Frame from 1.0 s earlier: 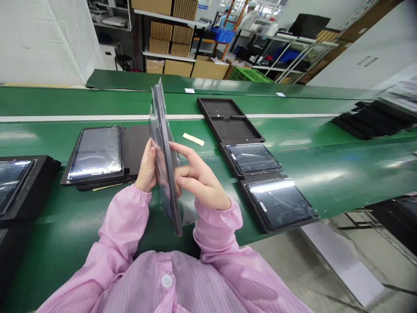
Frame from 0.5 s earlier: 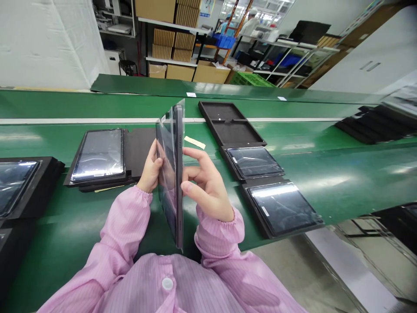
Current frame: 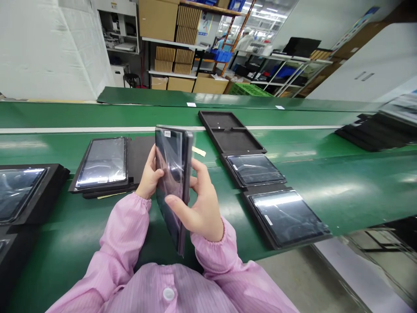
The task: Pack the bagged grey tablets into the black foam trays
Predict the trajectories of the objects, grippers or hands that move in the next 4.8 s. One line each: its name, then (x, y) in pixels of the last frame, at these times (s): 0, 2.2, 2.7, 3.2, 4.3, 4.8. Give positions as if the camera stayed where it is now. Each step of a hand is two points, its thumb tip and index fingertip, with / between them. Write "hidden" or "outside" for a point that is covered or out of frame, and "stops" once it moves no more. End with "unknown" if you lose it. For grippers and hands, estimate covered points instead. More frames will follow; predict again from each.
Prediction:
grey tablet in clear bag: (175, 181) (182, 176) (187, 188) (200, 173) (161, 178) (157, 181)
right hand: (166, 193)/(177, 159) (194, 155)/(194, 162) (208, 156)/(209, 164) (239, 158)/(226, 150) (195, 194)/(193, 194) (115, 274)/(120, 281)

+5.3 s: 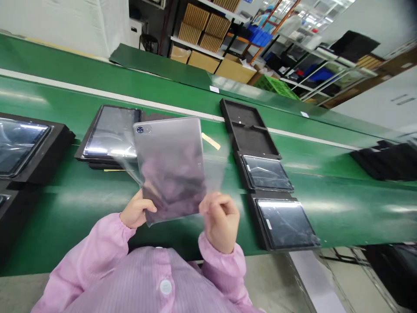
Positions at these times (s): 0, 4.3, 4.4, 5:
grey tablet in clear bag: (171, 169) (173, 145) (174, 149) (185, 197)
grey tablet in clear bag: (112, 133) hidden (128, 142) (129, 192)
flat black foam tray: (141, 130) (150, 144) (152, 147) (158, 196)
right hand: (210, 201)/(212, 210) (185, 155)/(191, 151) (185, 161)/(191, 155) (181, 176)/(186, 161)

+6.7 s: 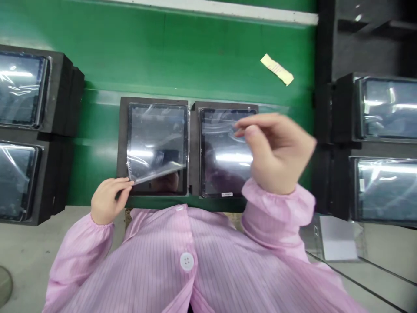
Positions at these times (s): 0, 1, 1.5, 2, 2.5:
left hand: (128, 184)/(130, 185) (143, 201)/(151, 194) (145, 200)/(151, 193) (150, 180)/(150, 187) (215, 199)/(221, 188)
right hand: (245, 130)/(236, 127) (160, 223)/(153, 239) (164, 223)/(165, 232) (208, 153)/(223, 125) (275, 170)/(271, 160)

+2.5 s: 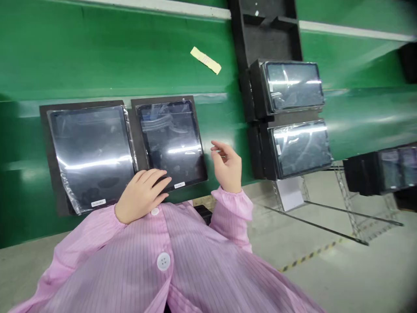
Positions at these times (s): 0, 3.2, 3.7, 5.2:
grey tablet in clear bag: (172, 143) (169, 145) (178, 151) (123, 113)
grey tablet in clear bag: (93, 156) (102, 156) (101, 162) (66, 134)
left hand: (167, 192)/(170, 180) (90, 167)/(67, 163) (72, 170)/(71, 161) unknown
right hand: (213, 152)/(210, 144) (184, 152)/(199, 147) (201, 149)/(204, 131) unknown

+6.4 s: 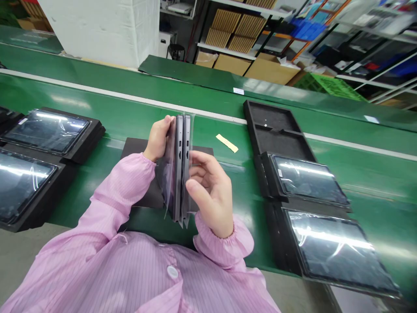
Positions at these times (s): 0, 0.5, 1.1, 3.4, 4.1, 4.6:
grey tablet in clear bag: (187, 167) (180, 168) (166, 153) (180, 165) (185, 181) (165, 151)
grey tablet in clear bag: (177, 167) (169, 174) (160, 154) (169, 165) (171, 179) (157, 151)
left hand: (167, 109)/(176, 135) (154, 111)/(166, 128) (154, 91)/(165, 110) (155, 117)/(172, 131) unknown
right hand: (179, 179)/(184, 154) (162, 221)/(175, 173) (159, 214)/(166, 166) (157, 211)/(174, 167) (160, 214)/(174, 171) (148, 193)/(151, 178)

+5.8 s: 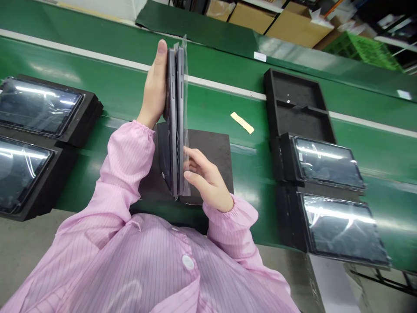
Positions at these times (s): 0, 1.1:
grey tablet in clear bag: (181, 122) (208, 152)
grey tablet in clear bag: (171, 122) (196, 151)
left hand: (159, 39)/(173, 72) (222, 130)/(234, 59)
right hand: (184, 172)/(176, 147) (212, 132)/(222, 72)

